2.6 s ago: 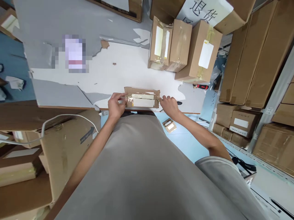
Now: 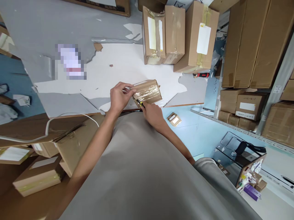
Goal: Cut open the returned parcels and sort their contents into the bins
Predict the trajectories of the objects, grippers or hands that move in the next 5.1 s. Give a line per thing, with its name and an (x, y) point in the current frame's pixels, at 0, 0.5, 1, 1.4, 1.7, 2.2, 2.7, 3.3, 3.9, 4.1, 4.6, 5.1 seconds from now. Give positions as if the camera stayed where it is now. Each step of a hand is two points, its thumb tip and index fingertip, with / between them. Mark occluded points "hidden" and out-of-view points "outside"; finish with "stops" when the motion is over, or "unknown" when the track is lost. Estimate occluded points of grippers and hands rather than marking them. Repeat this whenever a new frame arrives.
small taped cardboard parcel: (147, 92) (147, 94) (150, 93) (148, 92) (149, 93) (137, 94) (125, 96) (138, 94) (134, 89) (134, 88) (137, 95) (134, 94)
black and yellow utility knife: (141, 105) (136, 105) (167, 99) (164, 95) (164, 101) (171, 92) (166, 92) stops
left hand: (134, 90)/(133, 88) (134, 89)/(134, 88) (154, 96)/(157, 92) (154, 98)/(159, 92) (155, 97)/(159, 92) (142, 102)/(143, 92) (118, 103)/(114, 101) (125, 87)/(126, 93) (133, 98)/(134, 88) (137, 97)/(138, 93) (120, 95)/(125, 91) (146, 99)/(143, 97)
right hand: (143, 107)/(143, 107) (140, 108)/(135, 104) (165, 101)/(162, 95) (161, 99)/(160, 93) (163, 106)/(161, 103) (169, 94)/(172, 90) (143, 91)/(142, 92) unknown

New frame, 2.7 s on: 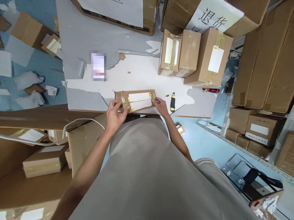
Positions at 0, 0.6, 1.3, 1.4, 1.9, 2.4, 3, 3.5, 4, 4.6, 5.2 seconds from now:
small taped cardboard parcel: (136, 101) (147, 101) (145, 95) (145, 95) (147, 101) (144, 99) (147, 96) (147, 96) (147, 94) (145, 95) (147, 100)
white foam wrapping sheet: hidden hidden (148, 97) (148, 97) (148, 97) (152, 97) (158, 97) (157, 100) (189, 72) (179, 38) (179, 38)
colorful cartoon-printed pack: hidden hidden hidden hidden hidden hidden hidden hidden (146, 94) (146, 94) (151, 101)
left hand: (129, 106)/(125, 103) (138, 93)/(137, 97) (142, 103)/(145, 95) (146, 103)/(147, 99) (131, 99)/(137, 96) (154, 106)/(152, 103) (149, 100)/(148, 101) (153, 94)/(153, 92) (139, 103)/(143, 102) (137, 100)/(142, 95) unknown

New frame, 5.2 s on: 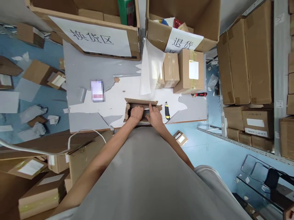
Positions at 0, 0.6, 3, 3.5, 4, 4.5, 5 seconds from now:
white foam wrapping sheet: (151, 68) (151, 68) (148, 77) (140, 83) (139, 105) (141, 110) (143, 110)
colorful cartoon-printed pack: (146, 112) (140, 98) hidden hidden hidden hidden hidden
right hand: (147, 116)/(148, 104) (149, 102)/(154, 90) (148, 77)/(153, 71) (137, 82)/(140, 84) (139, 111)/(141, 97) (140, 113)/(137, 113) (160, 104)/(159, 107)

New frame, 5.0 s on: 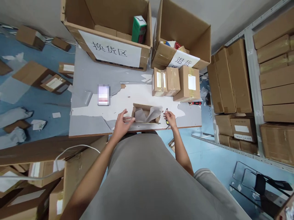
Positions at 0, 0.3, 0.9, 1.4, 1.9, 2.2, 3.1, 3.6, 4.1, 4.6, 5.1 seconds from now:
small taped cardboard parcel: (147, 116) (144, 118) (167, 141) (173, 141) stops
white foam wrapping sheet: (148, 114) (145, 116) (177, 143) hidden hidden hidden hidden hidden hidden hidden hidden
narrow taped parcel with white labels: (159, 82) (159, 82) (159, 82) (159, 82) (159, 82) (161, 81) (140, 115) (143, 111) (146, 114) (145, 116) (146, 121)
left hand: (132, 117)/(128, 109) (131, 112)/(133, 115) (174, 134)/(169, 135) (186, 136)/(181, 137) (157, 121)/(154, 121) (141, 117)/(141, 117) (130, 122)/(128, 117) (128, 116)/(128, 115) (132, 116)/(130, 116) (133, 125)/(133, 120) (132, 120)/(132, 119)
right hand: (164, 109)/(163, 112) (158, 114)/(154, 114) (188, 149)/(183, 145) (197, 150)/(192, 149) (165, 99)/(167, 95) (153, 89)/(161, 86) (147, 123)/(150, 117) (155, 116)/(154, 115) (158, 112)/(157, 112) (157, 120)/(156, 117) (157, 116)/(156, 116)

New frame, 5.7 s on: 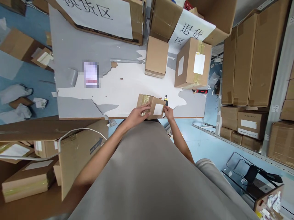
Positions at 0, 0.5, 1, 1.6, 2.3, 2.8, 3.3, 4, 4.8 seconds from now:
black and yellow utility knife: (166, 101) (166, 101) (166, 101) (166, 101) (166, 101) (166, 101) (161, 104) (159, 100) (130, 110)
narrow taped parcel with white labels: (151, 107) (135, 105) (133, 104) (139, 104) (139, 104) (139, 104) (139, 104) (138, 102) (137, 110)
plain small cardboard box: (156, 57) (156, 57) (156, 57) (156, 57) (169, 60) stops
left hand: (151, 113)/(152, 108) (121, 105)/(121, 102) (120, 106)/(118, 103) (146, 71)/(139, 64) (165, 76)/(158, 69) (184, 89)/(183, 79) (122, 102)/(118, 98) (125, 101)/(125, 95) (127, 112)/(127, 105)
right hand: (164, 106)/(161, 107) (145, 108)/(144, 103) (139, 109)/(140, 101) (161, 76)/(166, 75) (172, 77)/(171, 76) (202, 83)/(201, 80) (159, 109)/(162, 107) (157, 102)/(156, 100) (135, 112)/(133, 107)

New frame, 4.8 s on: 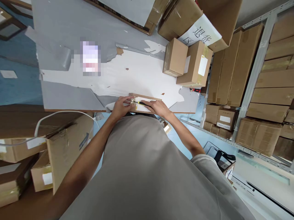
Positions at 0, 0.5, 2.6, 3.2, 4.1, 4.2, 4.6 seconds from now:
black and yellow utility knife: (143, 103) (142, 103) hidden (171, 93) (169, 91) (169, 91) (168, 94)
narrow taped parcel with white labels: (144, 104) (144, 103) (147, 93) (160, 93) (160, 94) (157, 94) (151, 94)
left hand: (135, 105)/(134, 97) (134, 105)/(132, 97) (136, 95)/(131, 89) (150, 90)/(149, 86) (151, 88)/(151, 87) (150, 87)/(151, 87) (163, 85)/(161, 84)

